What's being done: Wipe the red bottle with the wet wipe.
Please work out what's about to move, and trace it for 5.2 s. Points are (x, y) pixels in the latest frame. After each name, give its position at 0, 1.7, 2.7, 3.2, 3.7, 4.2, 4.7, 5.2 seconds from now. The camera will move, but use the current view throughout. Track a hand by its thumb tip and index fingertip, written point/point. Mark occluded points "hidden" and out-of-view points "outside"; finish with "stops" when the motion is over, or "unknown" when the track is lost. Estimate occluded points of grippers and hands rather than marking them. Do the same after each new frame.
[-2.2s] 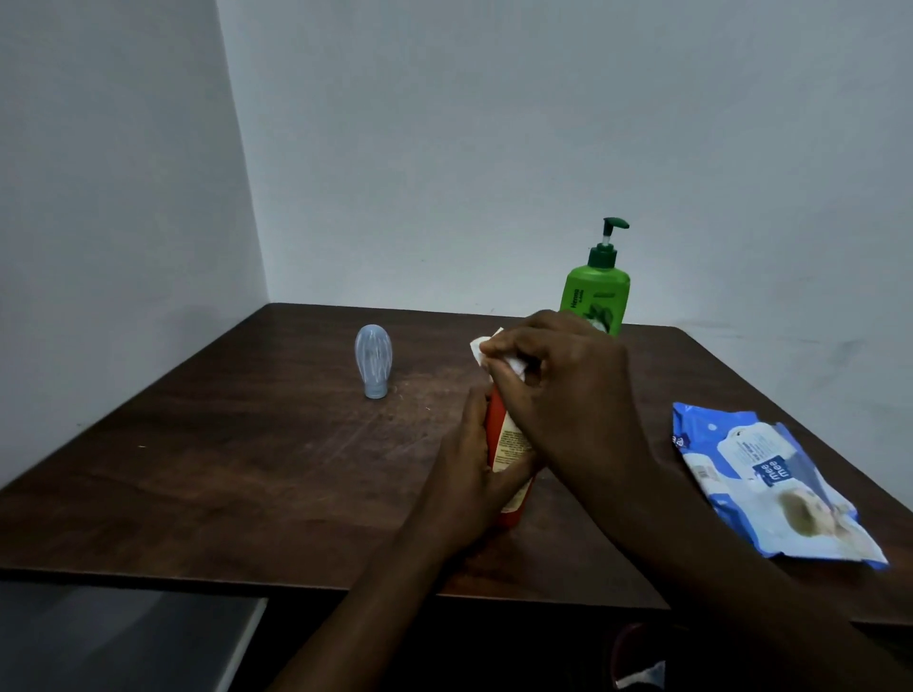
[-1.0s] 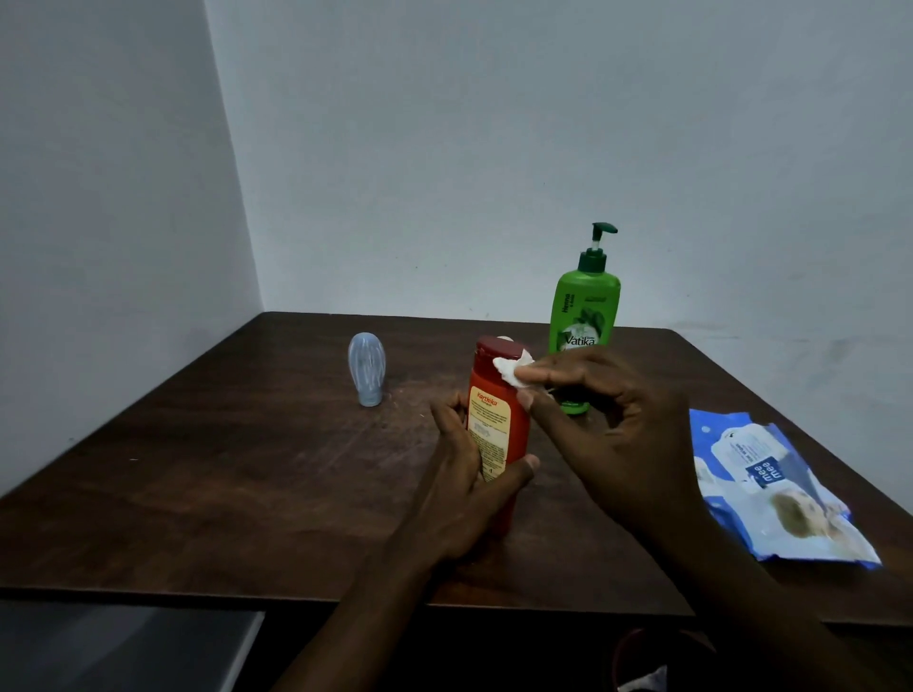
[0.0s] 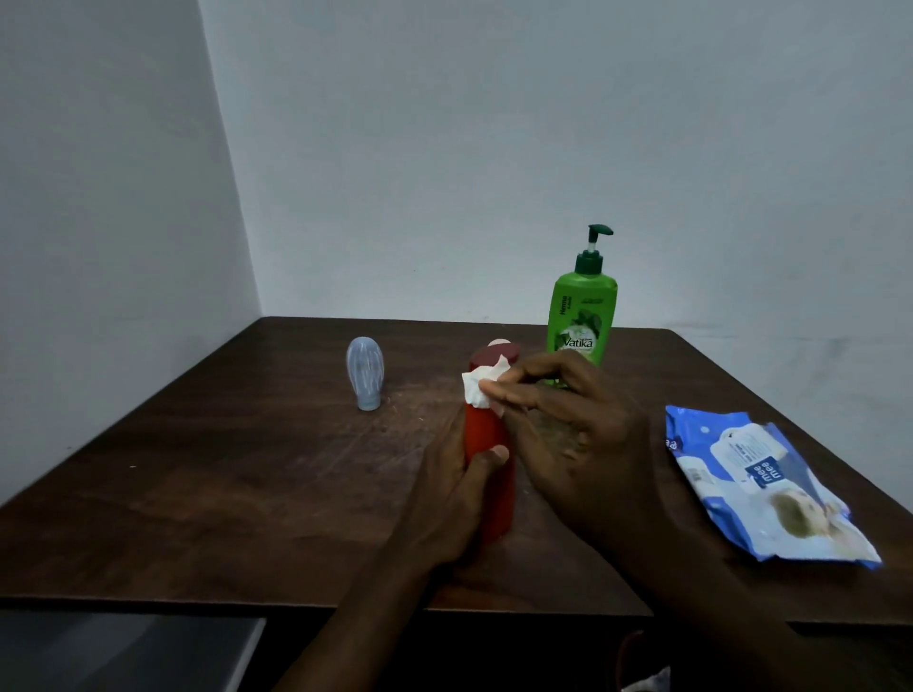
red bottle: (491, 444) (501, 450) (490, 444) (486, 452) (484, 448) (473, 437) (485, 448) (459, 400)
white wet wipe: (484, 385) (530, 357) (469, 337) (493, 402) (497, 522) (473, 468) (554, 490) (486, 467)
left hand: (508, 442)/(502, 406) (506, 444)/(509, 394) (484, 434)/(492, 385) (434, 394)/(499, 397) (418, 394)/(482, 393) (413, 387)/(475, 392) (480, 447)/(478, 414) (441, 416)/(439, 362)
right hand: (507, 402)/(498, 375) (536, 346)/(501, 353) (490, 318)/(473, 296) (501, 404)/(485, 387) (503, 522)/(485, 514) (470, 464)/(459, 459) (546, 483)/(543, 448) (480, 457)/(483, 419)

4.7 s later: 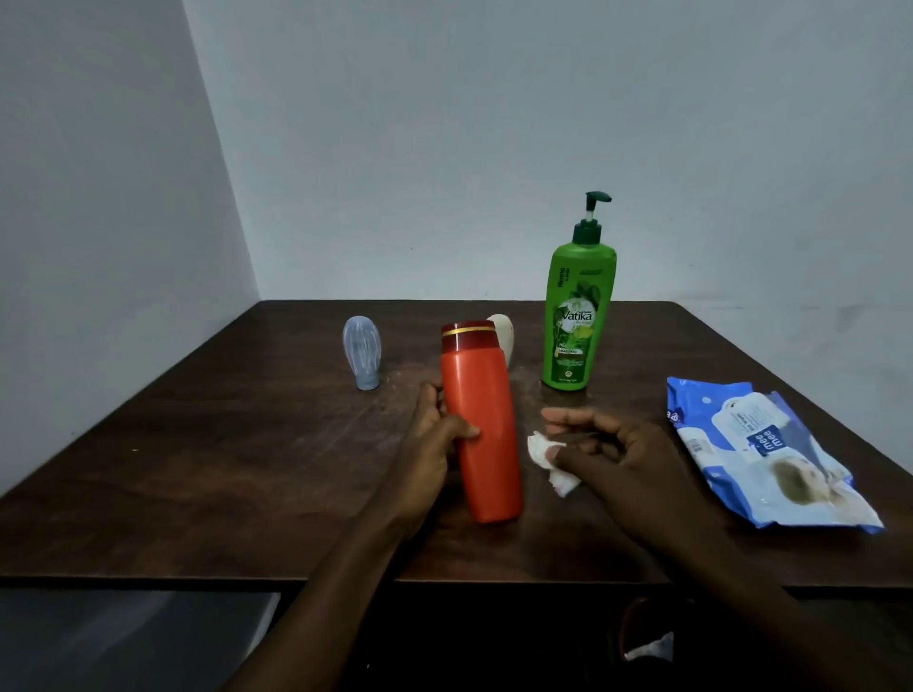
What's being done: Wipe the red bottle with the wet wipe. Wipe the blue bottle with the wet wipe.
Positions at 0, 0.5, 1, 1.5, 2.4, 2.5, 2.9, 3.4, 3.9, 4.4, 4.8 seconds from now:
red bottle: (482, 422) (455, 375) (428, 325) stops
small pale blue bottle: (362, 351) (362, 351) (362, 351) (362, 351) (362, 351) (362, 351) (363, 350) (414, 381) (481, 399) (485, 401) (480, 394)
white wet wipe: (552, 462) (484, 441) (443, 387) (443, 379) (443, 381) (443, 381) (442, 384) (463, 368) (506, 395) (486, 361) (477, 420)
left hand: (477, 421)/(475, 388) (438, 392)/(435, 337) (414, 340)/(406, 297) (411, 340)/(406, 297) (385, 308)/(384, 275) (375, 313)/(371, 284) (391, 376)/(352, 341) (439, 422)/(400, 385) (507, 444)/(469, 417) (508, 454)/(472, 414) (495, 454)/(467, 413)
right hand: (544, 455)/(541, 420) (478, 432)/(480, 394) (437, 379)/(454, 340) (441, 367)/(453, 336) (440, 369)/(455, 336) (441, 371)/(452, 338) (437, 373)/(446, 341) (460, 364)/(459, 339) (518, 410)/(499, 373) (497, 369)/(490, 351) (511, 446)/(483, 422)

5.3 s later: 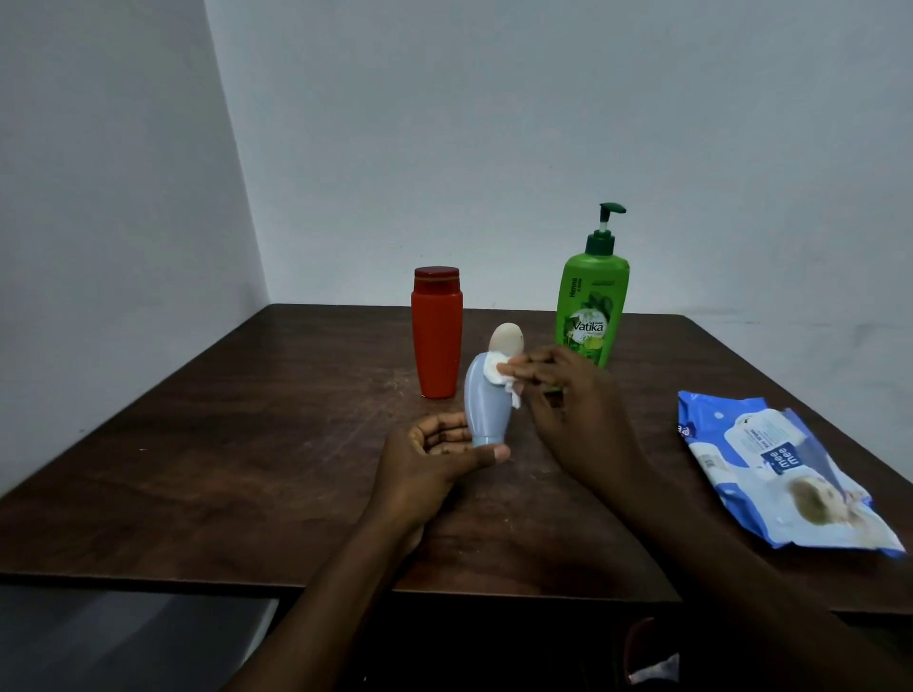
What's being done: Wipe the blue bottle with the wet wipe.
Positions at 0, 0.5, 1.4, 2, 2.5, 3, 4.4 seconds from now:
white wet wipe: (501, 374) (501, 424) (474, 431) (514, 356) (501, 421) (497, 337) (473, 414)
left hand: (505, 459)/(476, 419) (499, 445)/(471, 414) (493, 453)/(474, 420) (507, 456)/(477, 414) (487, 426)/(458, 385) (477, 427)/(486, 383) (457, 415)/(477, 395)
right hand: (526, 382)/(507, 360) (504, 442)/(496, 415) (490, 443)/(489, 448) (521, 350)/(514, 346) (496, 434)/(502, 412) (507, 342)/(505, 330) (500, 436)/(478, 414)

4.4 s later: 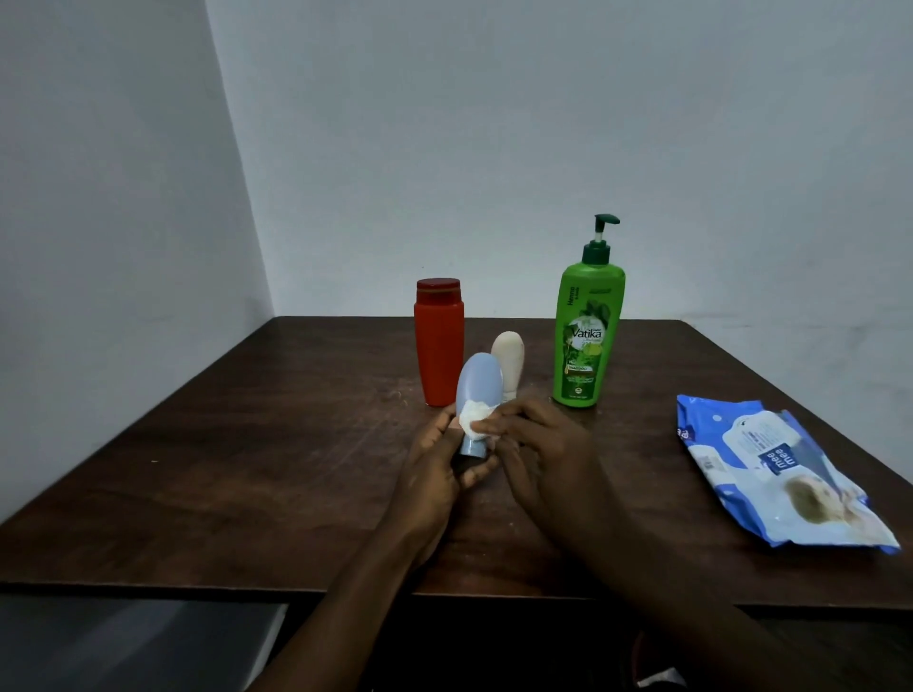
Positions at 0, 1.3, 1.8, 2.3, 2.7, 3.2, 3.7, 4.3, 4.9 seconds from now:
small pale blue bottle: (479, 399) (471, 404) (466, 440) (475, 404) (476, 403) (508, 409) (510, 410) (502, 401) (486, 403)
white wet wipe: (476, 419) (486, 365) (441, 409) (482, 354) (504, 364) (507, 377) (528, 354) (473, 449) (511, 411)
left hand: (461, 420)/(480, 400) (453, 414)/(470, 394) (453, 413)/(462, 386) (458, 410)/(466, 386) (466, 423)/(471, 387) (493, 440)/(482, 387) (519, 448)/(488, 397) (505, 460)/(481, 413) (509, 449)/(473, 401)
right hand: (503, 440)/(482, 419) (503, 376)/(488, 362) (455, 426)/(436, 413) (482, 348)/(466, 345) (515, 358)/(495, 352) (538, 374)/(505, 383) (545, 360)/(524, 346) (495, 453)/(471, 443) (519, 410)/(514, 384)

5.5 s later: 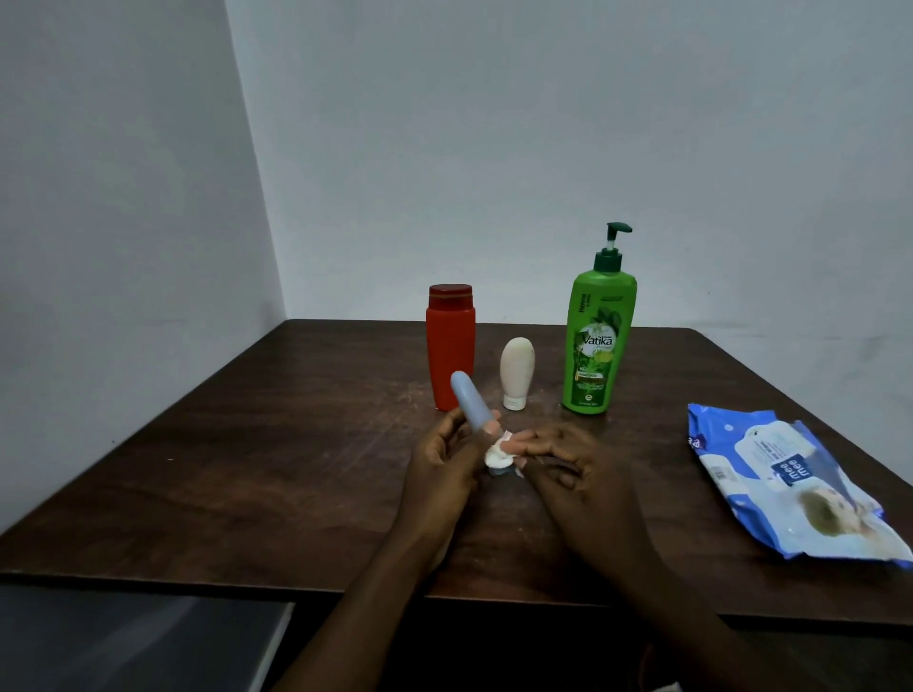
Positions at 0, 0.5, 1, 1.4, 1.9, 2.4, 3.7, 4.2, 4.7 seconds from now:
small pale blue bottle: (475, 411) (483, 420) (480, 421) (491, 417) (485, 419) (485, 422) (482, 436) (483, 429) (486, 430)
white wet wipe: (501, 454) (521, 448) (519, 449) (522, 437) (515, 452) (507, 453) (519, 434) (499, 461) (503, 440)
left hand: (496, 429)/(492, 409) (476, 427)/(480, 403) (471, 430)/(477, 402) (491, 425)/(498, 412) (502, 433)/(493, 413) (483, 436)/(498, 421) (496, 441)/(506, 436) (486, 429)/(504, 432) (496, 441)/(510, 431)
right hand: (522, 459)/(507, 442) (525, 449)/(518, 427) (526, 450)/(519, 432) (534, 449)/(531, 426) (528, 456)/(521, 438) (521, 462)/(515, 443) (529, 448)/(530, 428) (530, 472)/(516, 454) (537, 438)/(511, 422)

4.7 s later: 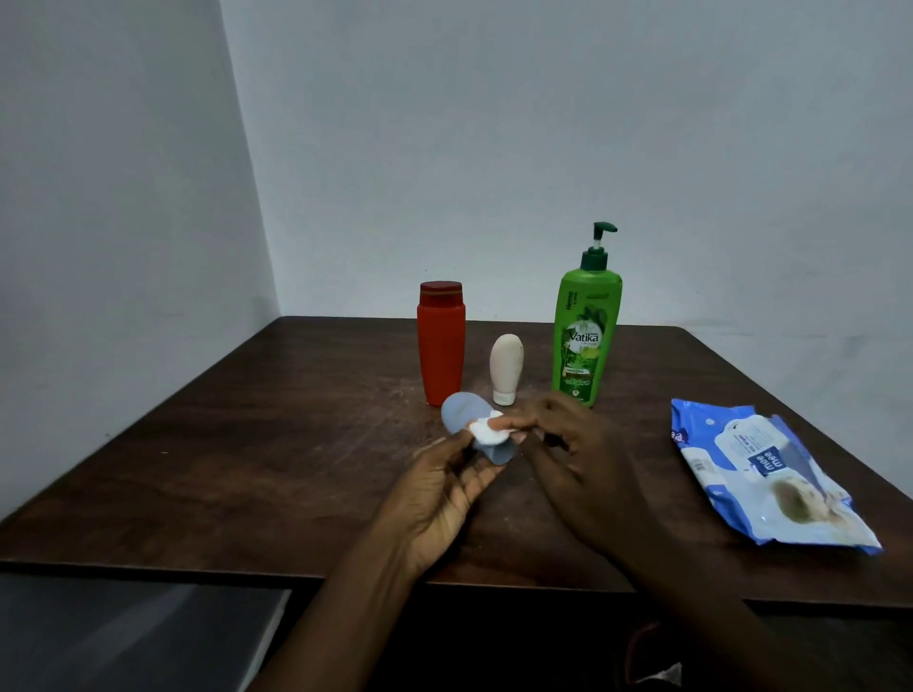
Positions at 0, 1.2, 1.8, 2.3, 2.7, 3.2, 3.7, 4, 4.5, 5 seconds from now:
small pale blue bottle: (474, 422) (469, 424) (472, 420) (464, 409) (474, 407) (469, 413) (464, 409) (466, 407) (465, 396) (441, 375)
white wet wipe: (489, 431) (494, 450) (525, 456) (524, 463) (528, 444) (537, 445) (538, 462) (532, 440) (507, 447) (479, 408)
left hand: (483, 433)/(497, 424) (483, 432)/(492, 430) (483, 431)/(487, 416) (474, 422)/(468, 402) (493, 432)/(478, 402) (490, 434)/(465, 404) (481, 426)/(461, 397) (484, 425)/(463, 395) (477, 415)/(464, 391) (444, 393)/(439, 366)
right hand: (521, 429)/(497, 414) (500, 461)/(494, 438) (523, 444)/(517, 436) (512, 456)/(516, 440) (515, 442)/(518, 426) (520, 442)/(526, 431) (526, 460)/(526, 446) (529, 431)/(528, 413) (496, 441)/(504, 421) (472, 393)/(473, 383)

